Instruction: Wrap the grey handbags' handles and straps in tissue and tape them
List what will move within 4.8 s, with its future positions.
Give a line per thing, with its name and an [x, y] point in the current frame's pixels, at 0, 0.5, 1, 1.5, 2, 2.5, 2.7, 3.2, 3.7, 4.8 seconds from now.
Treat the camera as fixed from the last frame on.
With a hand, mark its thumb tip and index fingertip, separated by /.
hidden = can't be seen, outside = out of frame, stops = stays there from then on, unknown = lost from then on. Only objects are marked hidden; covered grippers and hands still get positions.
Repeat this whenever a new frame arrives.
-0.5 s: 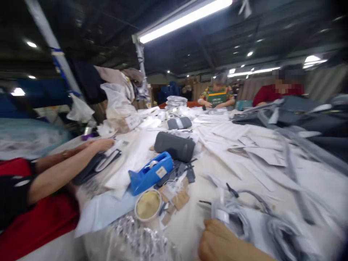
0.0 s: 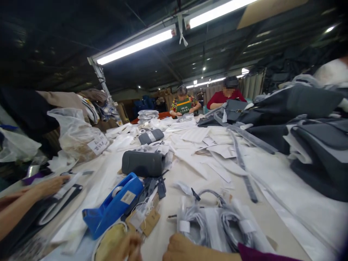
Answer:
grey handbag with wrapped straps: [212, 255] outside outside outside outside outside outside outside outside outside
white foam strip: [190, 161] [193, 160] outside outside outside outside outside outside outside outside

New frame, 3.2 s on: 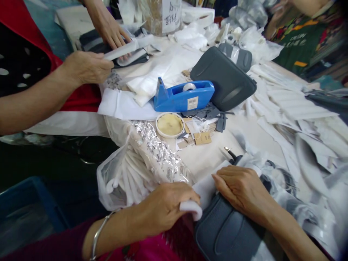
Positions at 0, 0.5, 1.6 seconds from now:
grey handbag with wrapped straps: [242, 221] [251, 231] [250, 219]
white foam strip: [198, 197] [207, 185] [208, 184]
left hand: [198, 208]/[206, 216] [211, 195]/[217, 187] [225, 234]/[222, 200]
right hand: [214, 178]/[225, 194] [221, 182]/[214, 180] [220, 186]/[226, 197]

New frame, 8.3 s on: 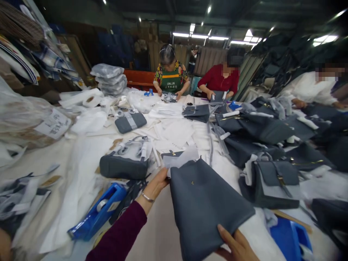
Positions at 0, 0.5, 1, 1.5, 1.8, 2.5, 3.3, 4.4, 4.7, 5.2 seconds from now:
grey handbag with gold clasp: [207, 207] [198, 254] [198, 254] [198, 241] [196, 241] [190, 244] [188, 218] [191, 220] [191, 226] [193, 244]
translucent tissue sheet: [182, 159] [182, 194] [191, 180] [219, 172] [220, 171] [216, 169] [216, 169] [216, 169] [216, 169] [206, 185]
left hand: [175, 164]/[176, 164] [166, 195]/[161, 196] [187, 175]/[186, 174] [175, 203]/[168, 202] [175, 213]/[170, 216] [171, 212]/[170, 213] [167, 215]/[169, 208] [187, 223]/[190, 208] stops
right hand: [218, 230]/[216, 218] [214, 230]/[209, 223] [201, 180]/[200, 176] [227, 175]/[233, 171] [221, 190]/[231, 179] [206, 215]/[210, 207] [179, 208]/[181, 205] [217, 193]/[212, 188] [219, 190]/[211, 174] [211, 199]/[205, 198]

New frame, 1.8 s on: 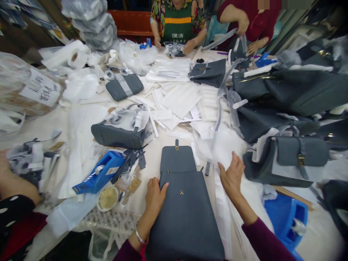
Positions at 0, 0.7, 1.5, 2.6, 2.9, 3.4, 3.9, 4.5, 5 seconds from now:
grey handbag with gold clasp: [183, 207] [178, 207] [179, 187] [181, 189] [180, 194] [179, 210] [178, 215] stops
translucent tissue sheet: [220, 147] [216, 144] [216, 144] [216, 144] [216, 144] [199, 162] [179, 194] stops
left hand: [166, 183]/[161, 184] [163, 181]/[163, 181] [159, 183]/[163, 177] [178, 191]/[182, 179] [178, 192]/[182, 179] [178, 193]/[180, 181] [167, 178]/[167, 173] [168, 177]/[167, 168] [178, 182]/[179, 177]
right hand: [218, 165]/[232, 155] [197, 186]/[203, 179] [172, 178]/[175, 175] [212, 167]/[209, 163] [216, 164]/[210, 148] [203, 175]/[197, 173] [180, 209]/[177, 210] [178, 190]/[175, 178] [179, 188]/[177, 176]

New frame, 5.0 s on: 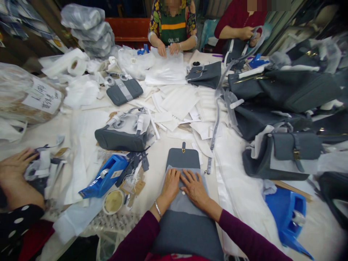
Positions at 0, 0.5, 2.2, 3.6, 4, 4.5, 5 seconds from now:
grey handbag with gold clasp: [185, 214] [185, 214] [169, 160] [187, 211] stops
left hand: [181, 181]/[183, 176] [183, 181]/[180, 175] [148, 151]/[151, 146] [180, 178]/[178, 169] [180, 178]/[178, 176] [182, 185]/[186, 176] [184, 190]/[187, 179]
right hand: [183, 186]/[180, 175] [187, 180]/[191, 176] unknown

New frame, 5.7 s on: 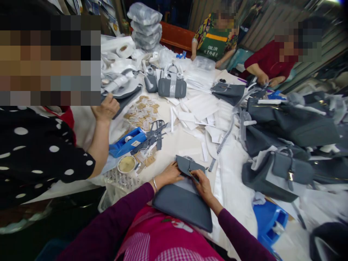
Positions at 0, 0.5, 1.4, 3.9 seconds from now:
grey handbag with gold clasp: [184, 197] [183, 198] [183, 196] [187, 173]
left hand: [185, 181]/[188, 171] [180, 179]/[180, 164] [177, 179]/[179, 164] [192, 176]/[194, 174]
right hand: [194, 178]/[191, 176] [188, 179]/[190, 182] [187, 180]/[190, 182] [208, 181]/[201, 174]

